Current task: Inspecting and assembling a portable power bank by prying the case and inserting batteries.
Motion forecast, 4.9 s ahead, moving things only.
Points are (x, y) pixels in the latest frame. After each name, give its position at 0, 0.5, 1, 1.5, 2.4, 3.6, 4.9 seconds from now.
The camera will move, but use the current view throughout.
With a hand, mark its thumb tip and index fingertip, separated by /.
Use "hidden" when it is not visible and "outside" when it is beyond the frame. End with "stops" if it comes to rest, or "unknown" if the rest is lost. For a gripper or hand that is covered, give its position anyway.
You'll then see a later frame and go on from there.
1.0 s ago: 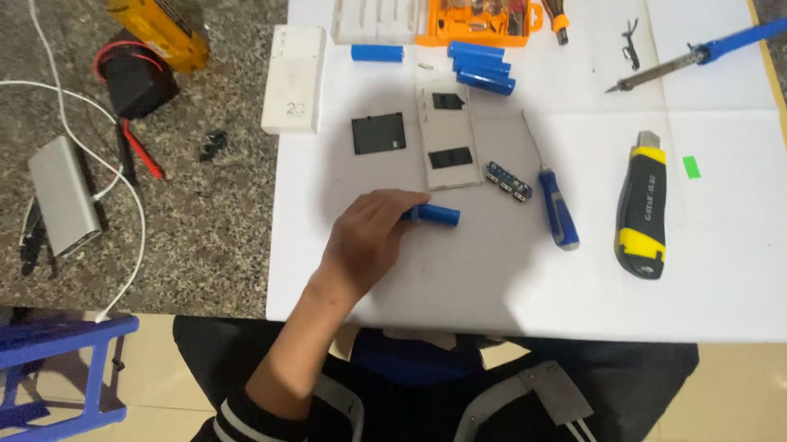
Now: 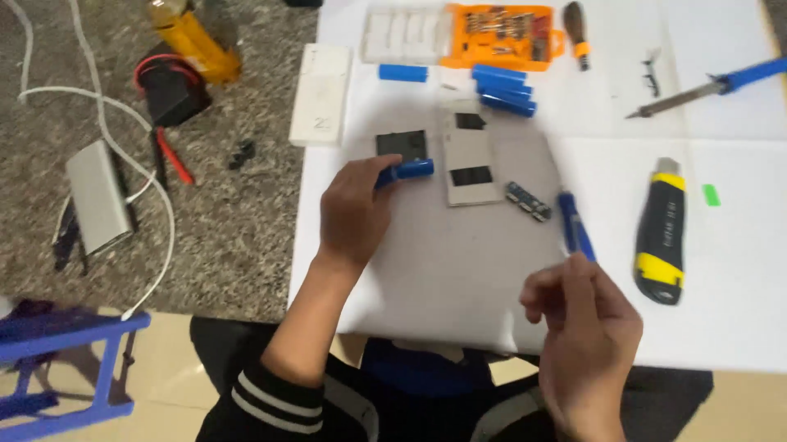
blue cylindrical battery: (414, 169) (408, 171) (406, 168) (404, 171) (396, 165) stops
blue battery with torn wrap: (386, 177) (383, 180) (382, 173) (378, 170) (372, 191) (351, 180) (469, 248)
bunch of three blue batteries: (503, 90) (503, 90) (480, 85) (493, 77) (405, 189) stops
left hand: (392, 182)/(394, 161) (385, 177)/(391, 157) (388, 169)/(392, 154) (383, 168)/(383, 153) (397, 179)/(381, 178) (364, 168)/(367, 156) (460, 258)/(449, 239)
right hand: (567, 264)/(536, 303) (515, 125)/(520, 84) (501, 119)/(499, 81) (514, 103)/(512, 82) (408, 197)/(420, 183) (403, 223)/(412, 210) (481, 262)/(485, 246)

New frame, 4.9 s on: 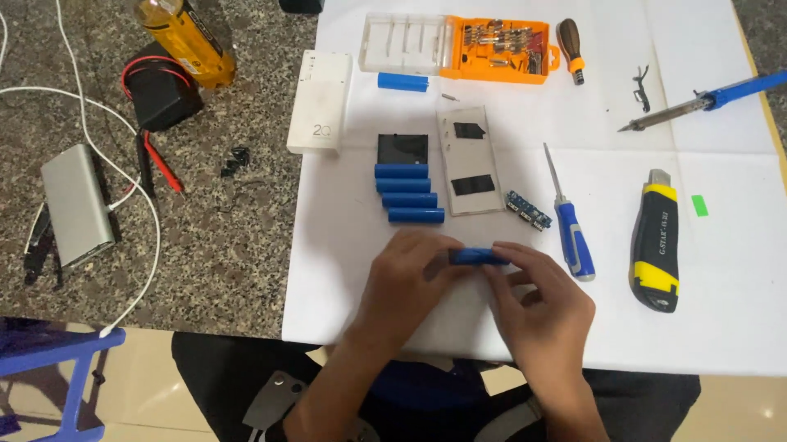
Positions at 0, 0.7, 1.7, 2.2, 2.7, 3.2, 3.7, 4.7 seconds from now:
blue battery with torn wrap: (477, 255) (478, 251) (469, 191) (464, 187) (490, 236) (474, 240) stops
black multimeter with red leads: (162, 92) (162, 92) (162, 92) (162, 92) (162, 92) (162, 92) (162, 92) (39, 53)
left hand: (468, 266)/(459, 246) (466, 262)/(455, 242) (458, 203)/(438, 187) (452, 198)/(431, 184) (476, 233)/(465, 223) (461, 245)/(447, 218) (344, 173)/(329, 149) (72, 85)/(12, 66)
right hand: (491, 270)/(495, 253) (505, 265)/(508, 245) (461, 206)/(506, 178) (476, 211)/(499, 199) (535, 261)/(535, 256) (522, 264)/(524, 258) (527, 259)/(530, 253) (536, 256)/(531, 252)

